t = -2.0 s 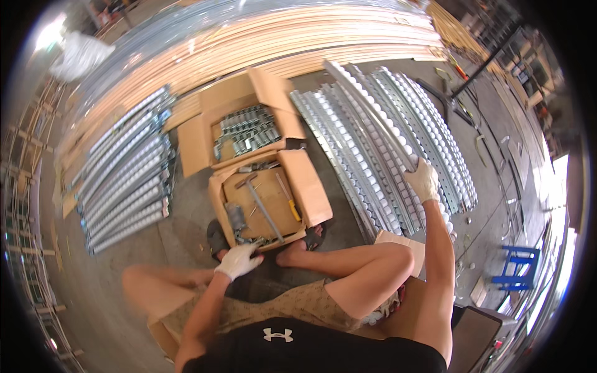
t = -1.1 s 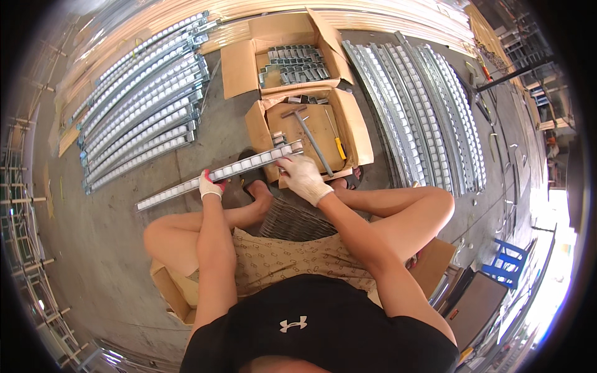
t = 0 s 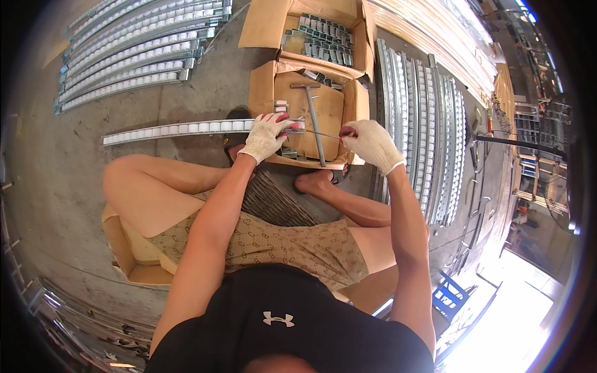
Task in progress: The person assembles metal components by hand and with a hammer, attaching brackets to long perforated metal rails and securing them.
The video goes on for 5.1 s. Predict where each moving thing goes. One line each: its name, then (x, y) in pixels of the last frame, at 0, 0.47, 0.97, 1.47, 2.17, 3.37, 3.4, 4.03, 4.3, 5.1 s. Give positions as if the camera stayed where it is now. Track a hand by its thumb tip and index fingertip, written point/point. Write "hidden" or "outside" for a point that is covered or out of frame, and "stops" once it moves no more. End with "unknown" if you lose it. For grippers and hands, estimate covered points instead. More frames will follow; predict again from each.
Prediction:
yellow-handled screwdriver: (341, 138) (330, 130) (336, 94) (330, 94) (327, 90) (319, 155) (316, 159) (323, 125) (303, 126) (334, 136)
left hand: (284, 138)/(291, 124) (288, 141)/(292, 119) (291, 144)/(288, 120) (287, 147)/(283, 124) (285, 143)/(282, 123) (283, 138)/(284, 126) (284, 138)/(285, 125) (283, 146)/(284, 123) (270, 143)/(275, 118) (271, 146)/(273, 123)
right hand: (348, 139)/(346, 137) (330, 126)/(336, 132) (330, 95)/(335, 99) (327, 96)/(332, 98) (322, 94)/(328, 94) (317, 162)/(324, 159) (313, 168)/(320, 164) (308, 131)/(314, 141) (285, 130)/(302, 137) (328, 140)/(321, 141)

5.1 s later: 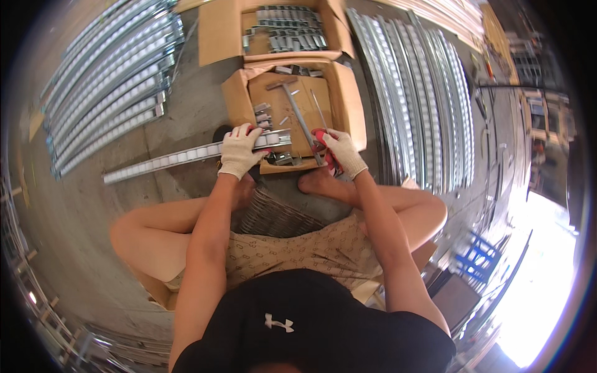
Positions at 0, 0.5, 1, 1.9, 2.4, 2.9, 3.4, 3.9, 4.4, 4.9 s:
metal roller rail with white rollers: (199, 154) (184, 156) (191, 156) (201, 152) stops
yellow-handled screwdriver: (326, 129) (265, 166) (166, 236) (298, 159) (293, 161) (289, 162) (309, 169) (318, 168) (322, 165) (326, 154)
left hand: (265, 154)/(260, 130) (268, 147)/(259, 128) (269, 144)/(265, 128) (261, 137)/(259, 131) (268, 147)/(264, 134) stops
right hand: (320, 135)/(315, 136) (285, 120)/(278, 117) (172, 250)/(171, 223) (295, 157)/(291, 163) (291, 164)/(288, 163) (289, 161)/(286, 155) (289, 156)/(288, 147) (292, 154)/(292, 149) (295, 153)/(293, 151) (300, 150)/(300, 149)

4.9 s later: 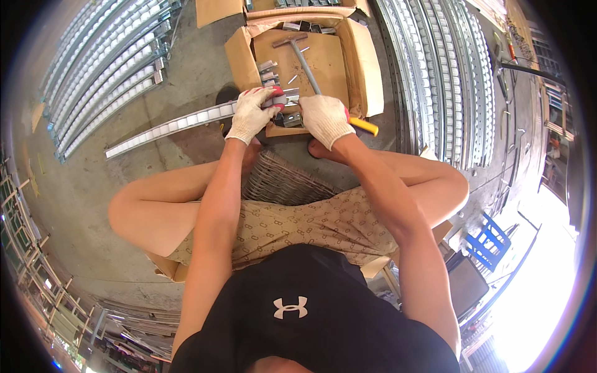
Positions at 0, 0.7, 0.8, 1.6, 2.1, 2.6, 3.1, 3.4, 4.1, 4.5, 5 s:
yellow-handled screwdriver: (338, 117) (304, 151) (304, 151) (302, 151) (298, 151) (304, 134) (319, 147) (297, 151) (301, 140) (322, 138) (336, 123)
right hand: (309, 111)/(310, 111) (291, 122)/(295, 120) (290, 120)/(294, 120) (288, 120)/(289, 115) (287, 117)/(289, 112) (283, 104)/(289, 100) (304, 112)/(310, 115) (283, 116)/(284, 123) (290, 115)/(290, 116) (293, 115)/(294, 114) (300, 108)/(302, 111)

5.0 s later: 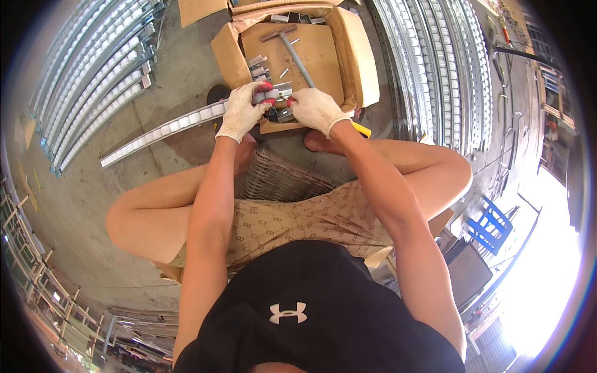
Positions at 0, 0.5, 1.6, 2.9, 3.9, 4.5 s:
yellow-handled screwdriver: (331, 117) (327, 123) (310, 127) (287, 144) (310, 96) (327, 92)
left hand: (271, 104)/(267, 90) (271, 106)/(267, 89) (270, 107)/(267, 89) (269, 107)/(266, 89) (268, 102)/(265, 86) (255, 112)/(245, 89)
right hand: (293, 103)/(296, 106) (291, 106)/(293, 108) (288, 113)/(297, 114) (274, 103)/(276, 110) (295, 92)/(298, 91) (334, 96)/(329, 90)

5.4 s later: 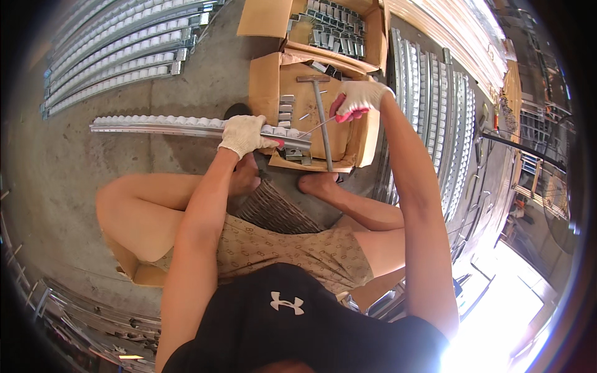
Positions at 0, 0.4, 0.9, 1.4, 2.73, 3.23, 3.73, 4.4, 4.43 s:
metal roller rail with white rollers: (202, 127) (201, 128) (201, 135) (204, 132) (201, 136) (200, 137) (203, 140) stops
yellow-handled screwdriver: (336, 117) (334, 154) (333, 160) (333, 140) (333, 144) (329, 135) (322, 150) (328, 169) (327, 168)
right hand: (341, 118)/(334, 116) (336, 158)/(338, 149) (336, 165)/(336, 158) (335, 136)/(337, 136) (330, 149)/(336, 151) (332, 138)/(335, 138) (324, 155)/(326, 162) (324, 166)/(318, 164) (323, 166)/(319, 164)

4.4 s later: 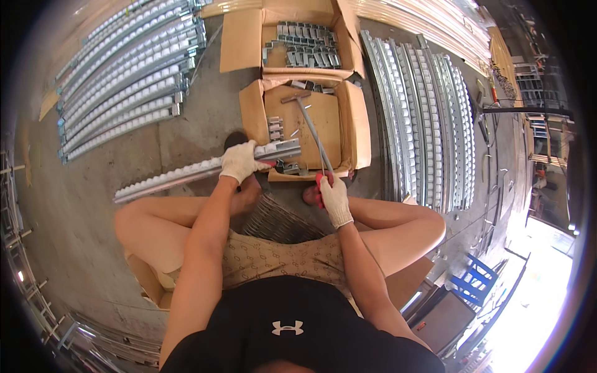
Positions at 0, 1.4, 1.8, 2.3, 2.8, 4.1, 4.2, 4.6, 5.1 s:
metal roller rail with white rollers: (210, 167) (240, 134) (232, 131) (234, 135) (235, 136) (205, 167) stops
yellow-handled screwdriver: (325, 176) (320, 161) (320, 161) (320, 161) (320, 161) (320, 161) hidden hidden hidden
white plastic roller with axle pin: hidden hidden hidden (350, 251) (360, 262) (283, 152) (283, 152) (280, 146) (281, 143)
left hand: (269, 167)/(255, 149) (240, 146)/(236, 127) (235, 144)/(228, 124) (237, 146)/(229, 126) (240, 147)/(232, 129) (273, 154)/(276, 143) (272, 153)/(277, 143) (269, 146)/(276, 139) (272, 143)/(278, 135)
right hand: (320, 175)/(317, 175) (408, 265)/(406, 262) (355, 257)/(352, 257) (353, 249)/(353, 252) (358, 263)/(362, 260) (280, 160)/(282, 154) (280, 158)/(282, 152) (284, 149)/(286, 143) (284, 141)/(291, 141)

